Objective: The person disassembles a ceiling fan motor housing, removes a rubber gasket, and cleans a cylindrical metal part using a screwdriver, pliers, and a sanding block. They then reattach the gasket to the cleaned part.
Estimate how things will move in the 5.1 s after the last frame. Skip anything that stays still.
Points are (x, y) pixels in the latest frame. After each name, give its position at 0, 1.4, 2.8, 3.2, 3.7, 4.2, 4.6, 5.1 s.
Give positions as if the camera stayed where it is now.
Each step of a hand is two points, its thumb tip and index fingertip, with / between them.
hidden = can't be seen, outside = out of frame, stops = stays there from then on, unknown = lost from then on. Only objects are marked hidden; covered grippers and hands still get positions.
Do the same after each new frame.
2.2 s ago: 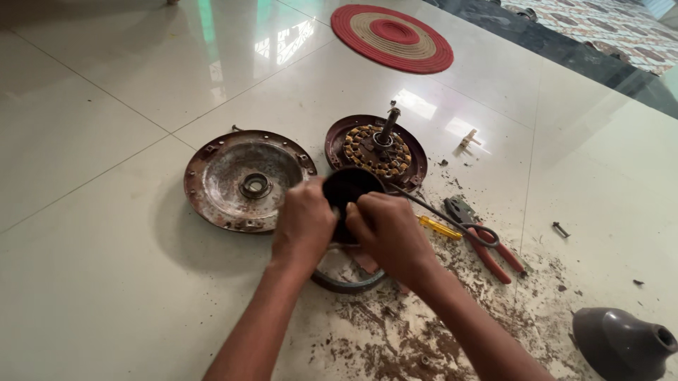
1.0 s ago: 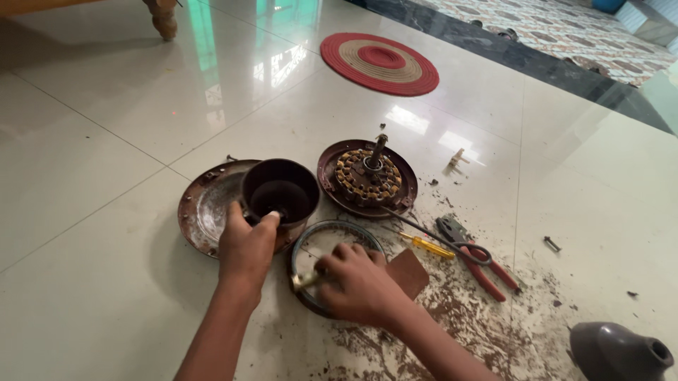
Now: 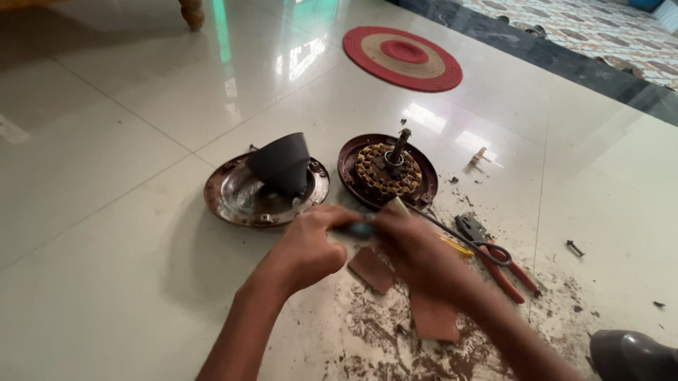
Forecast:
blue-grey metal rotor ring: (355, 226) (376, 229) (365, 217) (365, 214) stops
short shiny metal pipe: (403, 213) (417, 253) stops
small brown sandpaper piece: (372, 270) hidden (360, 259) (362, 259) (354, 266) (354, 259) (356, 260) (352, 250)
left hand: (335, 245)/(355, 220) (387, 196)/(359, 226) (392, 193)/(352, 226) (393, 194)/(356, 221) (388, 191)/(353, 219) (381, 189)/(346, 222) stops
right hand: (366, 244)/(358, 239) (366, 237)/(364, 229) (356, 251)/(355, 243) (357, 250)/(355, 245) (352, 254)/(349, 242) (352, 246)/(350, 228) stops

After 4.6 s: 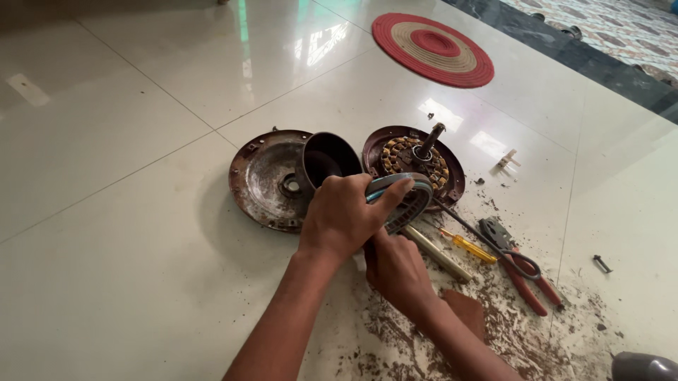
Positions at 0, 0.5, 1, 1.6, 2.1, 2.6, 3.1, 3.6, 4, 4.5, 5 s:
blue-grey metal rotor ring: (389, 205) (390, 194) (376, 201) (369, 201) (379, 206) (378, 214) (376, 213) (378, 213) (375, 216) stops
small brown sandpaper piece: (370, 254) (366, 242) (356, 243) (349, 248) hidden hidden hidden hidden hidden hidden hidden
left hand: (408, 186)/(368, 215) (404, 183)/(368, 215) (398, 190)/(350, 215) (390, 182)/(351, 213) (401, 196)/(352, 225) (399, 197)/(356, 225) (401, 197)/(355, 224) (402, 198)/(355, 220) (400, 199)/(353, 223) (399, 199)/(354, 223) (401, 208)/(350, 225)
right hand: (368, 240)/(366, 232) (367, 240)/(364, 238) (360, 245)/(358, 226) (355, 241)/(351, 217) (348, 233)/(349, 226) (351, 248)/(351, 246) (355, 250)/(354, 248) (352, 249)/(351, 246) (353, 257)/(351, 256) (351, 255)/(348, 251) (343, 253)/(341, 249)

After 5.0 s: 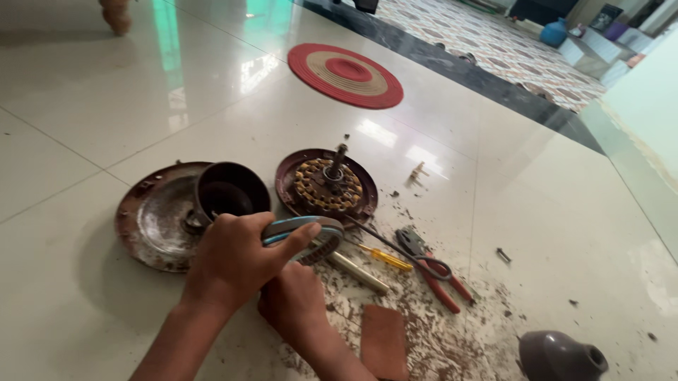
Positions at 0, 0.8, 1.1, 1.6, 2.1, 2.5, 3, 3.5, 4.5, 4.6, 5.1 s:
left hand: (312, 230)/(265, 255) (306, 221)/(255, 252) (305, 224)/(253, 255) (304, 225)/(254, 258) (299, 220)/(247, 255) (285, 221)/(248, 260) (299, 226)/(262, 263) (296, 223)/(256, 263) (289, 227)/(253, 268) (288, 227)/(254, 267) (293, 234)/(257, 274)
right hand: (268, 284)/(265, 280) (264, 269)/(264, 266) (265, 272)/(263, 264) (262, 266)/(262, 259) (267, 268)/(265, 264) (270, 263)/(268, 258) (257, 265)/(258, 258) (266, 270)/(268, 268) (273, 268)/(272, 261) (269, 269)/(266, 266) (268, 267)/(266, 268)

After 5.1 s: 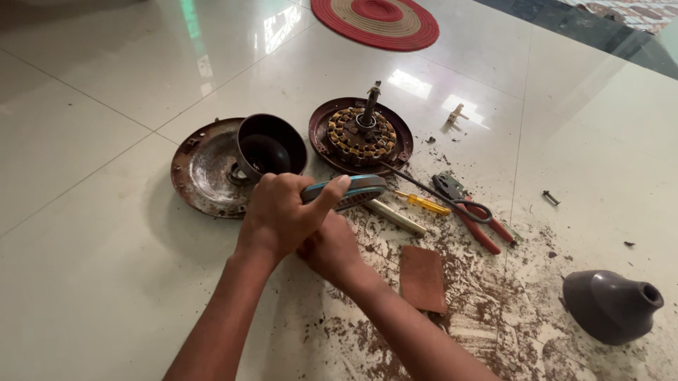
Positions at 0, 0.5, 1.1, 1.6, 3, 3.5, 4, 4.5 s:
blue-grey metal rotor ring: (337, 195) (335, 189) (323, 182) (321, 184) (341, 185) (332, 180) stops
left hand: (335, 180)/(304, 220) (329, 174)/(300, 217) (323, 154)/(309, 186) (294, 154)/(283, 212) (312, 170)/(301, 215) (294, 164)/(292, 210) (294, 168)/(292, 210) (294, 170)/(288, 216)
right hand: (313, 216)/(311, 217) (309, 212)/(311, 208) (312, 217)/(311, 220) (307, 215)/(307, 203) (323, 212)/(322, 220) (318, 213)/(315, 204) (311, 212)/(311, 202) (316, 212)/(312, 207)

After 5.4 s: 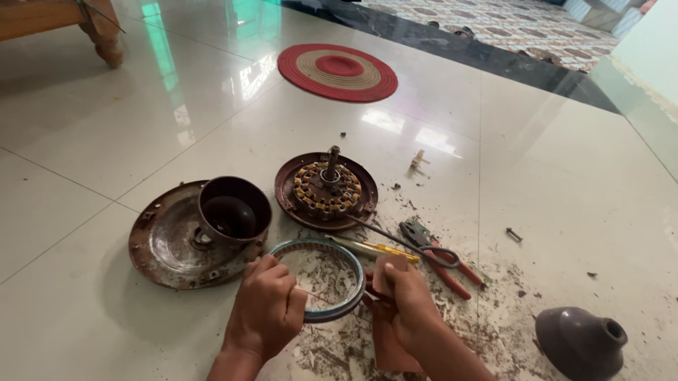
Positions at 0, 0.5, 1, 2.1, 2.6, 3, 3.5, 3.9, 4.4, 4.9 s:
blue-grey metal rotor ring: (315, 278) (307, 290) (306, 288) (306, 269) (307, 273) (308, 275) (294, 263) (286, 263) (288, 253) (293, 253)
small brown sandpaper piece: (388, 274) (371, 272) (356, 275) (337, 284) (343, 278) (329, 300) (318, 278) (303, 284) (301, 277) (307, 279)
left hand: (298, 284)/(288, 303) (313, 305)/(294, 298) (328, 341)/(301, 277) (322, 304)/(272, 272) (311, 296)/(272, 273) (312, 298)/(272, 275) (298, 289)/(267, 261) (296, 298)/(255, 272) (300, 290)/(260, 260) (300, 290)/(260, 256)
right hand: (394, 267)/(383, 266) (366, 277)/(367, 264) (357, 276)/(363, 276) (365, 297)/(338, 279) (356, 302)/(338, 283) (354, 296)/(334, 280) (342, 298)/(322, 267) (320, 301)/(311, 275) (323, 286)/(307, 272) (329, 286)/(312, 267)

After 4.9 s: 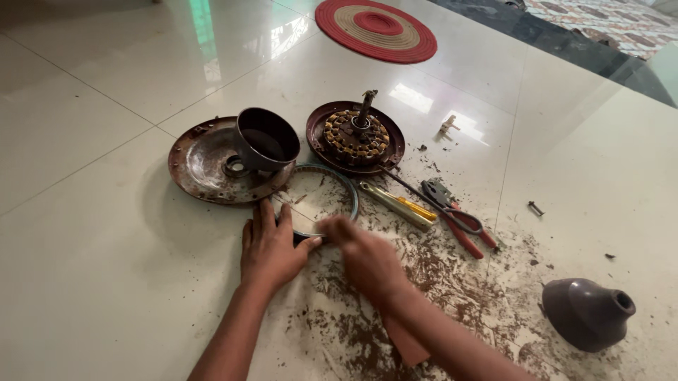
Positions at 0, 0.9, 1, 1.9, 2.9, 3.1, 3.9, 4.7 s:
small brown sandpaper piece: (325, 226) (318, 231) (329, 220) (324, 224) (301, 230) (318, 218) stops
left hand: (317, 236)/(283, 201) (316, 241)/(280, 198) (315, 241)/(280, 197) (315, 243)/(278, 199) (303, 239)/(266, 189) (303, 240)/(262, 190) stops
right hand: (346, 236)/(331, 216) (358, 244)/(319, 226) (355, 245)/(319, 224) (352, 244)/(322, 221) (342, 242)/(311, 222) (341, 238)/(310, 218) (340, 242)/(312, 220) (346, 245)/(310, 219)

